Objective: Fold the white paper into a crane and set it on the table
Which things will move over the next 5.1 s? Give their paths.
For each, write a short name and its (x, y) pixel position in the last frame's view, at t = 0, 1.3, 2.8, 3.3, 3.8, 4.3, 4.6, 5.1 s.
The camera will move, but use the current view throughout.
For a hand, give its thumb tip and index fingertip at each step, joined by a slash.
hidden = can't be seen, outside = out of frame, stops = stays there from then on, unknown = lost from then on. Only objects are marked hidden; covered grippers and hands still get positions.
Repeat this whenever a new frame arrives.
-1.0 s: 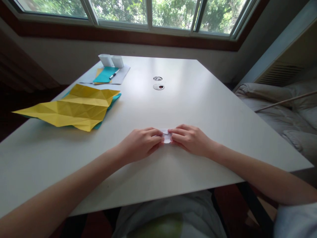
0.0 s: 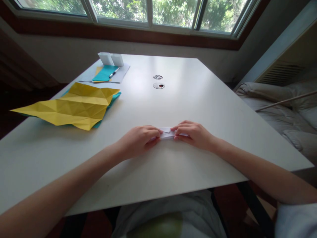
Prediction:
left hand: (159, 139)/(160, 143) (164, 137)/(163, 138) (164, 146)/(169, 143) (165, 147)/(169, 145) (161, 148)/(167, 147) (154, 147)/(155, 150) (164, 149)/(169, 146) (165, 149)/(170, 145)

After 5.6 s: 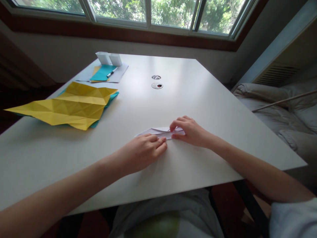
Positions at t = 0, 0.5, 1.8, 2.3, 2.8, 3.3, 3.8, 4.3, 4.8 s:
folded white origami paper: (161, 134) (161, 137) (166, 140) (165, 140) (164, 142) (164, 141) (166, 141) stops
left hand: (157, 148)/(165, 146) (154, 137)/(165, 134) (157, 146)/(166, 144) (158, 151)/(164, 144) (160, 160)/(164, 143) (159, 149)/(162, 146) (160, 133)/(156, 122) (161, 133)/(159, 128) (162, 134)/(160, 132)
right hand: (172, 136)/(171, 132) (174, 135)/(171, 138) (177, 141)/(168, 139) (177, 151)/(166, 139) (172, 145)/(167, 141) (175, 144)/(167, 144) (170, 135)/(169, 120) (170, 136)/(172, 130) (170, 137)/(169, 130)

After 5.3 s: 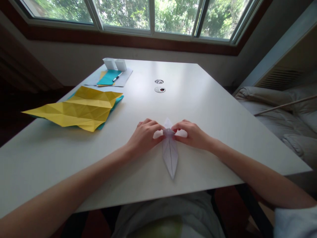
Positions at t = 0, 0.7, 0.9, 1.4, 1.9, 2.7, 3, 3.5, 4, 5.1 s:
folded white origami paper: (170, 144) (166, 129) (167, 128) (169, 128) (169, 127) (167, 125) (168, 124) (169, 125) (169, 126) (167, 121)
left hand: (164, 135)/(164, 131) (166, 127)/(165, 127) (166, 126)/(163, 123) (169, 129)/(168, 129) (171, 130)/(166, 127) (169, 126)/(167, 125) (169, 126)/(168, 126) (167, 125)/(167, 125) (167, 126)/(165, 122) (169, 129)/(172, 121)
right hand: (174, 136)/(172, 134) (176, 125)/(177, 122) (174, 128)/(173, 125) (173, 131)/(174, 126) (173, 133)/(173, 126) (172, 130)/(170, 126) (172, 134)/(169, 126) (173, 130)/(170, 127) (174, 129)/(171, 124) (174, 128)/(171, 126)

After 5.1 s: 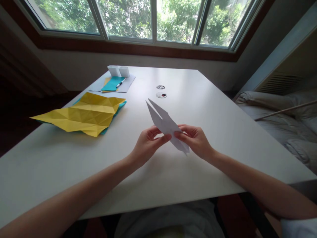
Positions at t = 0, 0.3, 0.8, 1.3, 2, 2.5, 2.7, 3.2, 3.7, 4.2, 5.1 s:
folded white origami paper: (169, 128) (170, 128) (171, 133) (170, 134) (169, 135) (172, 132) (168, 133) stops
left hand: (171, 136)/(174, 128) (170, 134)/(172, 130) (169, 133)/(170, 130) (169, 134)/(169, 132) (168, 132)/(161, 126) (170, 132)/(170, 131) (168, 132)/(165, 132) (167, 133)/(169, 132) (169, 132)/(167, 132) (171, 135)/(168, 133) (169, 134)/(168, 135)
right hand: (176, 135)/(173, 133) (175, 135)/(176, 136) (178, 131)/(174, 133) (177, 133)/(177, 136) (176, 133)/(171, 131) (176, 133)/(180, 127) (175, 133)/(176, 129) (174, 137)/(173, 132) (173, 136)/(171, 131) (173, 139)/(171, 134) (173, 137)/(170, 134)

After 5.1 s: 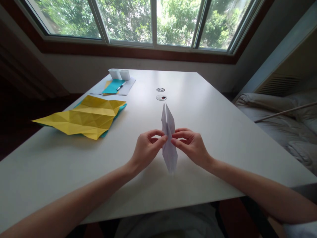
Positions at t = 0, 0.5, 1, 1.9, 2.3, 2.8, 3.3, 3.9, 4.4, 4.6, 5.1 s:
folded white origami paper: (169, 139) (169, 139) (170, 139) (171, 141) (171, 143) (171, 146) (171, 151) (168, 153) (164, 155) (162, 156) (162, 156)
left hand: (168, 138)/(168, 138) (169, 138)/(169, 137) (170, 138)/(169, 136) (170, 136)/(165, 130) (171, 141)/(167, 135) (172, 139)/(171, 142) (173, 140)/(172, 143) (175, 148)/(176, 150) (176, 147)/(176, 151) (175, 148)/(174, 151) (176, 149)/(174, 153)
right hand: (172, 141)/(170, 138) (171, 142)/(170, 137) (173, 137)/(170, 136) (174, 138)/(176, 132) (172, 140)/(172, 139) (172, 141)/(170, 139) (171, 145)/(170, 144) (173, 142)/(171, 141) (174, 138)/(172, 143) (176, 133)/(174, 136) (183, 124)/(175, 130)

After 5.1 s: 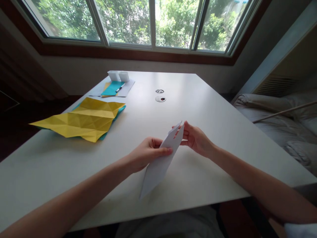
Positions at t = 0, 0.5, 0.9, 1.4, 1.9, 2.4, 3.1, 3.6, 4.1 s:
folded white origami paper: (161, 158) (162, 161) (160, 164) (156, 164) (156, 162) (161, 142) (166, 140) (158, 133) (169, 125)
left hand: (175, 151)/(173, 155) (177, 155)/(173, 159) (175, 157)/(171, 162) (171, 159)/(169, 163) (171, 156)/(169, 159) (167, 136)/(167, 134) (169, 138)/(168, 135) (158, 129)/(158, 126) (149, 127)/(143, 120)
right hand: (182, 125)/(174, 132) (176, 134)/(175, 141) (179, 133)/(177, 135) (183, 136)/(180, 132) (184, 131)/(183, 126) (167, 152)/(165, 154) (167, 155)/(165, 154) (169, 159)/(168, 155) (188, 127)/(188, 126)

